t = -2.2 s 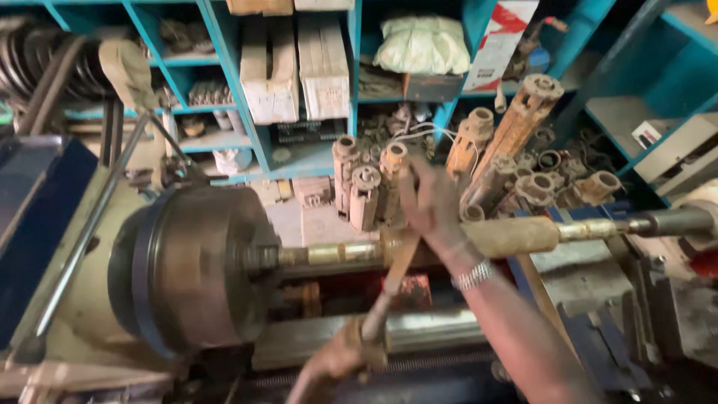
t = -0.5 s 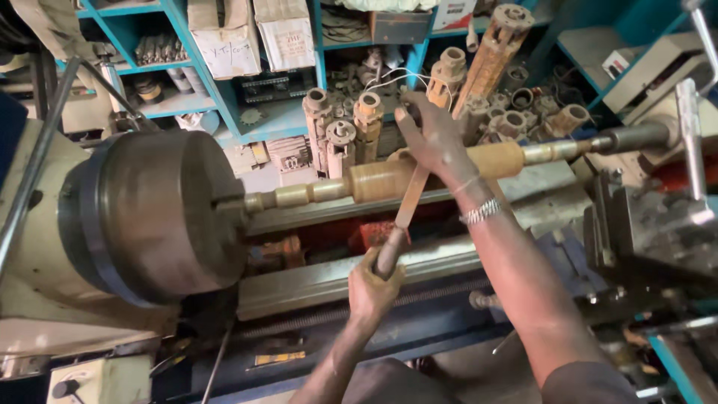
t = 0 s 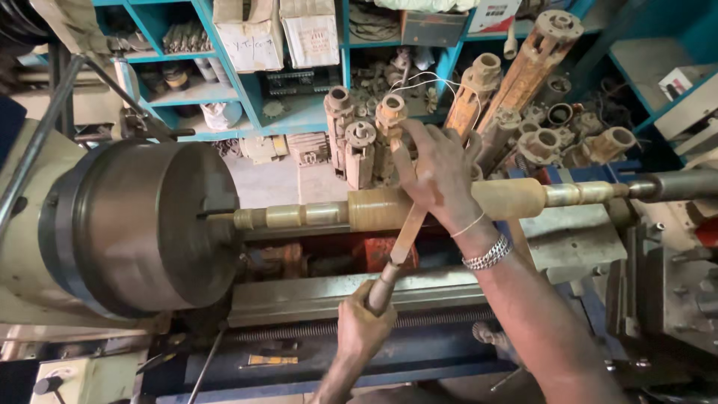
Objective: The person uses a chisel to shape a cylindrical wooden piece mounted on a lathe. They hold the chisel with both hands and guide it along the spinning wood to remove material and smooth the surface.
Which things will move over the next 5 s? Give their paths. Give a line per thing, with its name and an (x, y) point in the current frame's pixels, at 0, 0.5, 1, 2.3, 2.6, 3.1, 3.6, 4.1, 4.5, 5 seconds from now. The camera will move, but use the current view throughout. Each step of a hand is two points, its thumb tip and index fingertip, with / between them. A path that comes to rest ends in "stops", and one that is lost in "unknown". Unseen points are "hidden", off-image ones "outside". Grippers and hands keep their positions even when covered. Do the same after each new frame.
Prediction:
flat metal file with grey handle: (408, 232) (404, 228) (403, 240) (397, 244) (401, 237) (405, 234) (406, 221) (402, 235) (403, 230) (409, 221)
left hand: (389, 300)/(381, 284) (384, 309)/(378, 297) (376, 311)/(374, 299) (377, 313)/(372, 286) (379, 311)/(376, 292) (381, 314)/(375, 295) (379, 308)/(372, 301) (379, 305)/(371, 291) (381, 313)/(373, 305) (379, 309)/(374, 297)
right hand: (398, 135)/(403, 113) (398, 134)/(397, 116) (405, 137)/(403, 127) (404, 147)/(401, 140) (403, 142)/(399, 131) (410, 137)/(403, 123) (409, 134)/(409, 110) (412, 127)/(408, 120) (408, 131)/(403, 127) (421, 130)/(416, 136)

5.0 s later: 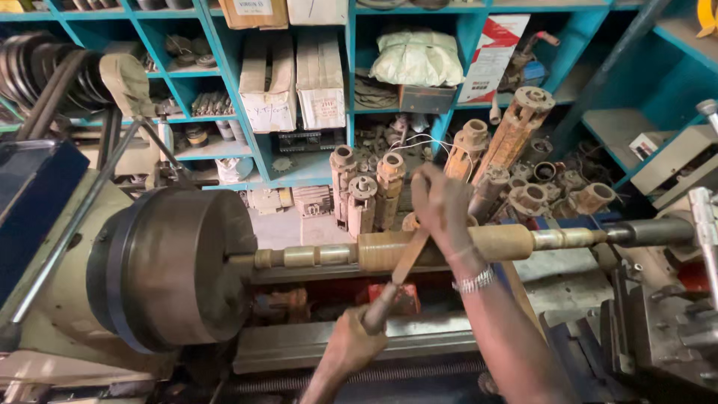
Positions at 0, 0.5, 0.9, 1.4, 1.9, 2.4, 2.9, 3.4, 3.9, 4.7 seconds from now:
flat metal file with grey handle: (408, 257) (409, 269) (412, 257) (413, 257) (411, 274) (414, 260) (414, 274) (418, 262) (418, 277) (402, 260)
left hand: (382, 342)/(377, 331) (380, 333)/(376, 319) (383, 329)/(380, 316) (379, 337)/(374, 321) (381, 339)/(375, 326) (386, 342)/(376, 337) (390, 344)/(386, 326) (407, 347)/(399, 331) (411, 339)/(392, 315) (413, 345)/(387, 317)
right hand: (417, 178)/(413, 183) (423, 174)/(418, 176) (419, 177)/(415, 179) (428, 186)/(423, 188) (423, 186)/(419, 187) (422, 183)/(417, 184) (419, 182)/(416, 183) (414, 183)/(411, 184) (405, 186)/(402, 180) (382, 191)/(384, 187)

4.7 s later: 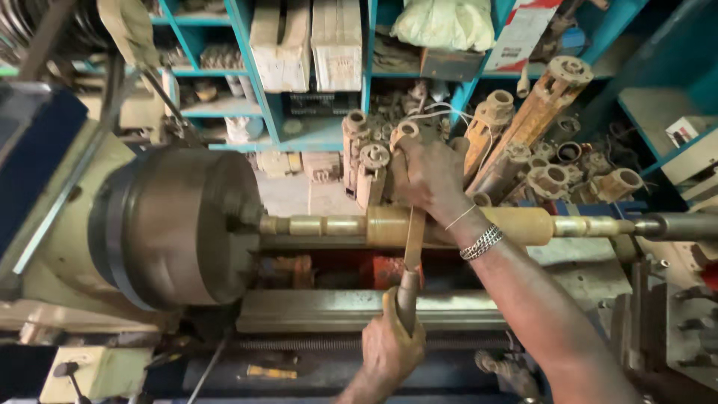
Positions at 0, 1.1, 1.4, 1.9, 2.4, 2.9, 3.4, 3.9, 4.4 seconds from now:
flat metal file with grey handle: (414, 240) (414, 242) (414, 246) (421, 247) (419, 261) (415, 244) (413, 264) (409, 249) (407, 257)
left hand: (417, 326)/(393, 296) (427, 337)/(405, 294) (429, 337)/(414, 306) (426, 337)/(404, 298) (427, 340)/(409, 298) (419, 335)/(401, 303) (419, 333)/(394, 296) (410, 333)/(396, 306) (410, 326)/(391, 293)
right hand: (398, 167)/(400, 162) (396, 168)/(400, 166) (394, 173)/(398, 169) (404, 165)/(407, 160) (401, 170)/(405, 166) (391, 168)/(396, 165) (392, 172)/(395, 168) (384, 173)/(390, 166) (384, 169)/(389, 164)

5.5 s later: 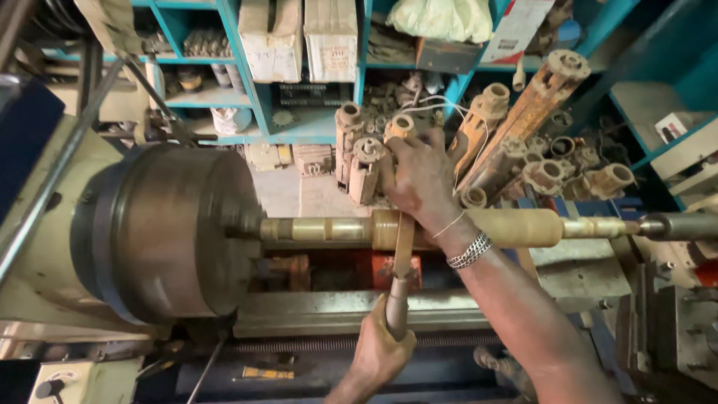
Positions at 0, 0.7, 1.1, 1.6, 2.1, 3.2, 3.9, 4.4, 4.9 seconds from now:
flat metal file with grey handle: (404, 245) (398, 245) (395, 245) (391, 239) (393, 245) (432, 250) (440, 240) (437, 260) (437, 238)
left hand: (409, 338)/(388, 303) (403, 341)/(381, 306) (401, 335)/(388, 300) (403, 334)/(387, 296) (396, 333)/(384, 296) (414, 335)/(408, 301) (421, 333)/(415, 307) (423, 337)/(418, 315) (420, 337)/(415, 316)
right hand: (380, 163)/(386, 157) (376, 169)/(375, 157) (373, 162)/(376, 160) (367, 159)/(367, 147) (373, 156)/(374, 147) (428, 153)/(431, 160) (439, 154)/(441, 159) (436, 161)/(436, 163) (436, 153)/(435, 155)

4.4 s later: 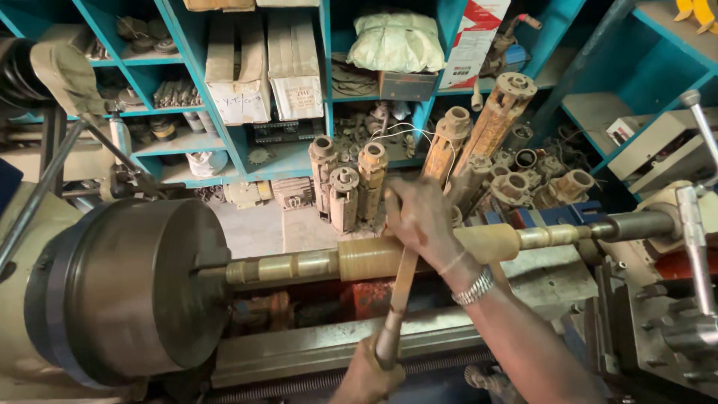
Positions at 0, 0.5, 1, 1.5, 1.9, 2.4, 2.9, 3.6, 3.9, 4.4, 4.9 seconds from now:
flat metal file with grey handle: (404, 279) (400, 258) (400, 270) (399, 257) (394, 270) (396, 247) (391, 276) (394, 265) (406, 260) (407, 285) (410, 263)
left hand: (400, 359)/(394, 337) (397, 359)/(391, 339) (402, 356)/(397, 335) (393, 357)/(386, 331) (389, 355)/(383, 320) (384, 355)/(381, 330) (384, 365)/(383, 336) (384, 359)/(383, 334) (388, 365)/(387, 340) (398, 365)/(396, 338) (401, 364)/(397, 340)
right hand: (390, 185)/(391, 186) (388, 177)/(389, 179) (384, 174)/(387, 179) (386, 172)/(389, 173) (383, 172)/(384, 170) (383, 168)/(384, 170) (382, 187)/(380, 179) (394, 177)/(390, 173) (404, 178)/(402, 177) (402, 189)/(403, 183) (406, 182)/(403, 178)

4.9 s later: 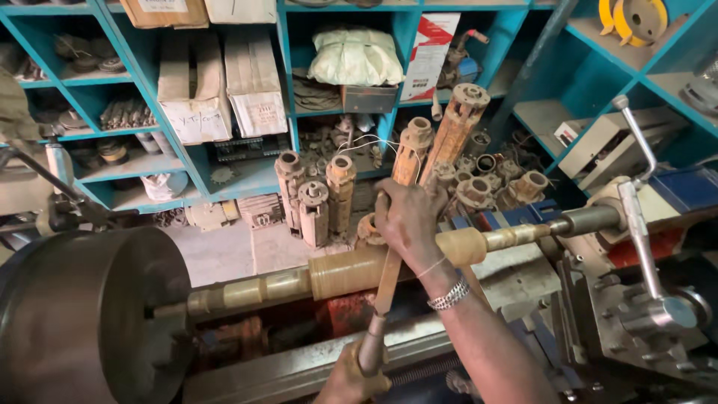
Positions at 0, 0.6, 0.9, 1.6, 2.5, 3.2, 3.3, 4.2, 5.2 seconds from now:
flat metal file with grey handle: (388, 281) (389, 274) (389, 282) (395, 269) (389, 297) (392, 295) (394, 283) (389, 277) (386, 285)
left hand: (387, 387)/(382, 361) (392, 383)/(384, 358) (394, 385)/(386, 363) (397, 380)/(389, 357) (392, 380)/(386, 363) (395, 386)/(389, 367) (395, 387)/(387, 368) (392, 390)/(383, 371) (369, 398)/(366, 375)

